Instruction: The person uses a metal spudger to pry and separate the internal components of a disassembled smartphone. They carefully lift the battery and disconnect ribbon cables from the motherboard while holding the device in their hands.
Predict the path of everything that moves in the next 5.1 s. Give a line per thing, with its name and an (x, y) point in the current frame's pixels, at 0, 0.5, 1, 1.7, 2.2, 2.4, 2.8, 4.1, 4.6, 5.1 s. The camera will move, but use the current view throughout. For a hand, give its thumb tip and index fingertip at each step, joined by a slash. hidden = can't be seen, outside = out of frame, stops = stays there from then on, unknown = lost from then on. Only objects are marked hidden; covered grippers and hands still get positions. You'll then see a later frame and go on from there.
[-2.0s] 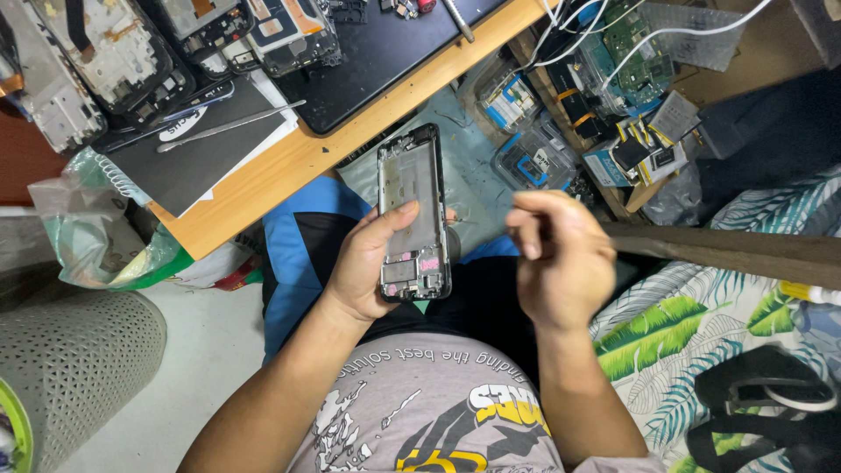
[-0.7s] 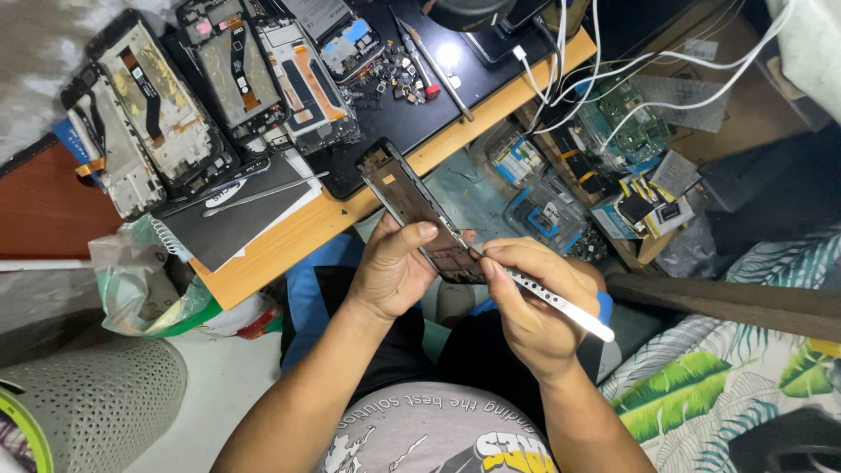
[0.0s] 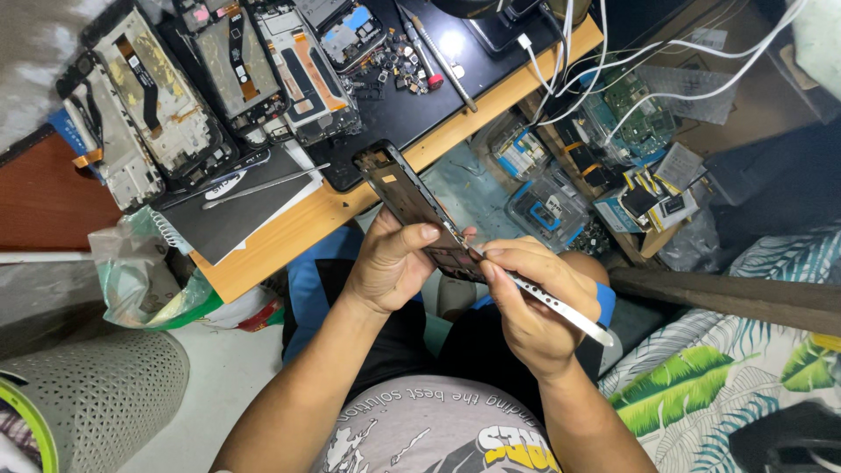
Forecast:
metal tweezers-like pry tool: (541, 294) (529, 315) (520, 323) (510, 323) (511, 331) (501, 332) (496, 326) (496, 334) (484, 342) (484, 348)
left hand: (433, 230)/(436, 209) (433, 231)/(441, 205) (429, 230)/(438, 202) (429, 231)/(436, 206) (426, 237)/(437, 206) (427, 235)/(435, 206) (425, 232)/(429, 205) (413, 233)/(423, 197) stops
right hand: (487, 261)/(494, 254) (468, 262)/(486, 255) (469, 267)/(485, 261) (465, 264)/(478, 260) (466, 271)/(477, 267) (462, 266)/(473, 265) (458, 269)/(471, 262) (454, 276)/(459, 268) (447, 278)/(454, 272) (443, 281)/(449, 277)

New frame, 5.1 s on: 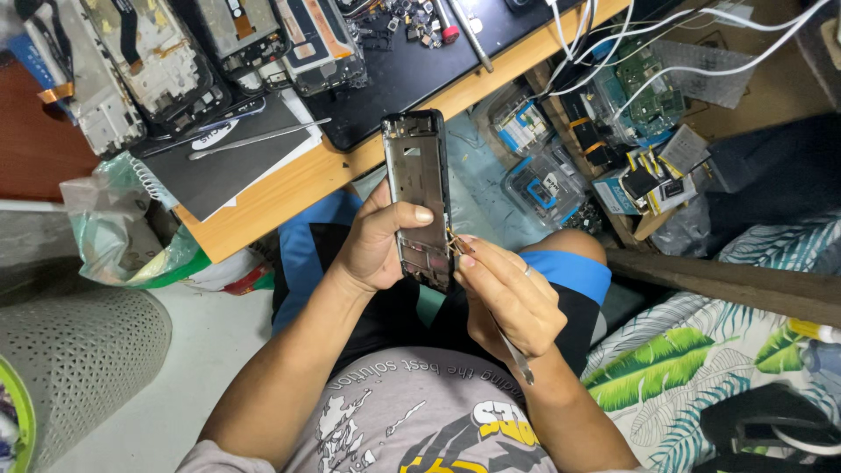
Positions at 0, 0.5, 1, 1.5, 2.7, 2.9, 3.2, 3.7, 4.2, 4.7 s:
metal tweezers-like pry tool: (499, 328) (500, 326) (492, 322) (481, 312) (509, 327) (497, 327) (493, 323) (493, 314) (488, 306) (511, 306)
right hand: (458, 258)/(467, 254) (461, 258)/(470, 253) (454, 253)/(465, 250) (450, 257)/(462, 245) (472, 263)/(471, 255) (466, 263)/(468, 255) (459, 266)/(470, 252) (478, 274)/(478, 247) (471, 266)/(471, 242) (477, 272)/(480, 254)

